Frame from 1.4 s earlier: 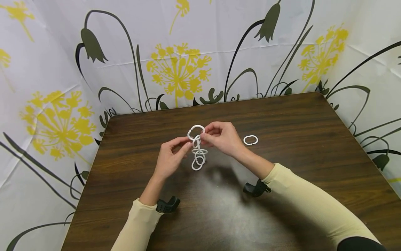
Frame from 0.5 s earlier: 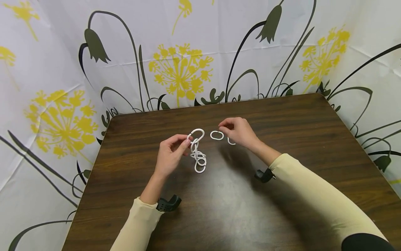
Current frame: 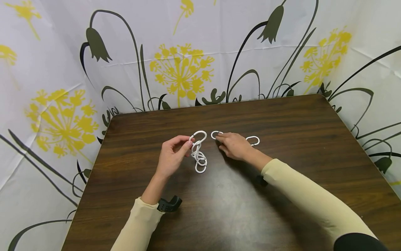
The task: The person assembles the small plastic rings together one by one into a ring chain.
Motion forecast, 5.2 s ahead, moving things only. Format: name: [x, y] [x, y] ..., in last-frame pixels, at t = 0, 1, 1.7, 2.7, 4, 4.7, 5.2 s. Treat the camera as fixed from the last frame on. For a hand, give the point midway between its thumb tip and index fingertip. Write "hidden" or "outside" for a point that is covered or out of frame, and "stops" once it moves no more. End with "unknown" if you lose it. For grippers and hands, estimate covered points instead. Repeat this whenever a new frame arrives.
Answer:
white plastic ring: [217, 135] [220, 142] [208, 122] [199, 134] [200, 129] [196, 134] [197, 135]
right hand: [210, 142] [214, 143] [202, 122] [195, 132] [197, 130] [194, 135] [210, 131]

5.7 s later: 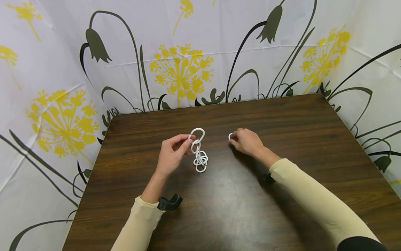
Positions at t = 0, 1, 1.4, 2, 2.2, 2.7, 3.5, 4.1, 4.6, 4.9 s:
white plastic ring: [233, 138] [231, 139] [228, 138] [213, 121] [207, 116] [196, 125] [199, 134] [202, 128] [198, 125] [196, 127]
right hand: [222, 141] [222, 143] [219, 138] [206, 121] [202, 116] [191, 124] [194, 132] stops

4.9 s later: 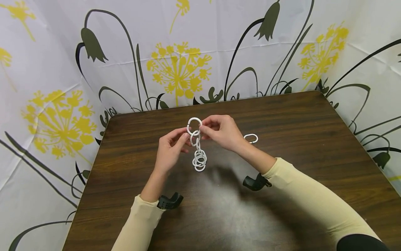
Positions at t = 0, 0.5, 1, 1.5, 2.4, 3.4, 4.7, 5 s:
white plastic ring chain: [198, 148] [198, 147] [199, 148] [199, 148] [199, 148] [201, 149] [201, 148] [208, 148]
white plastic ring: [195, 138] [195, 140] [196, 140] [196, 141] [197, 141] [199, 143] [202, 141] [212, 146]
white plastic ring: [194, 126] [195, 128] [196, 128] [196, 129] [198, 130] [201, 132] [202, 132] [214, 136]
white plastic ring: [251, 139] [251, 139] [251, 139] [250, 139] [225, 122] [203, 127] [209, 124] [213, 124]
left hand: [182, 132] [183, 132] [184, 133] [184, 133] [185, 134] [188, 136] [190, 138] [189, 147]
right hand: [192, 128] [202, 128] [236, 130] [238, 135] [217, 120] [193, 123] [201, 119] [205, 119]

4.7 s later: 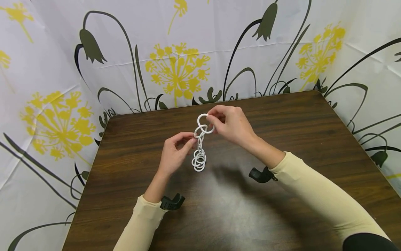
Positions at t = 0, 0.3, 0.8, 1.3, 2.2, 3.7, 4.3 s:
white plastic ring chain: [200, 149] [207, 149] [211, 149] [217, 153] [220, 152] stops
white plastic ring: [200, 141] [211, 146] [215, 148] [231, 144] [237, 148] [242, 147] [243, 148]
white plastic ring: [200, 132] [212, 136] [220, 137] [239, 136] [248, 143] [254, 145] [254, 146]
white plastic ring: [206, 123] [210, 123] [221, 124] [242, 125] [257, 137] [264, 141] [264, 142]
left hand: [189, 138] [188, 148] [184, 158] [178, 161] [174, 161] [176, 164] [177, 167]
right hand: [199, 119] [204, 119] [215, 121] [236, 121] [251, 132] [257, 137] [258, 138]

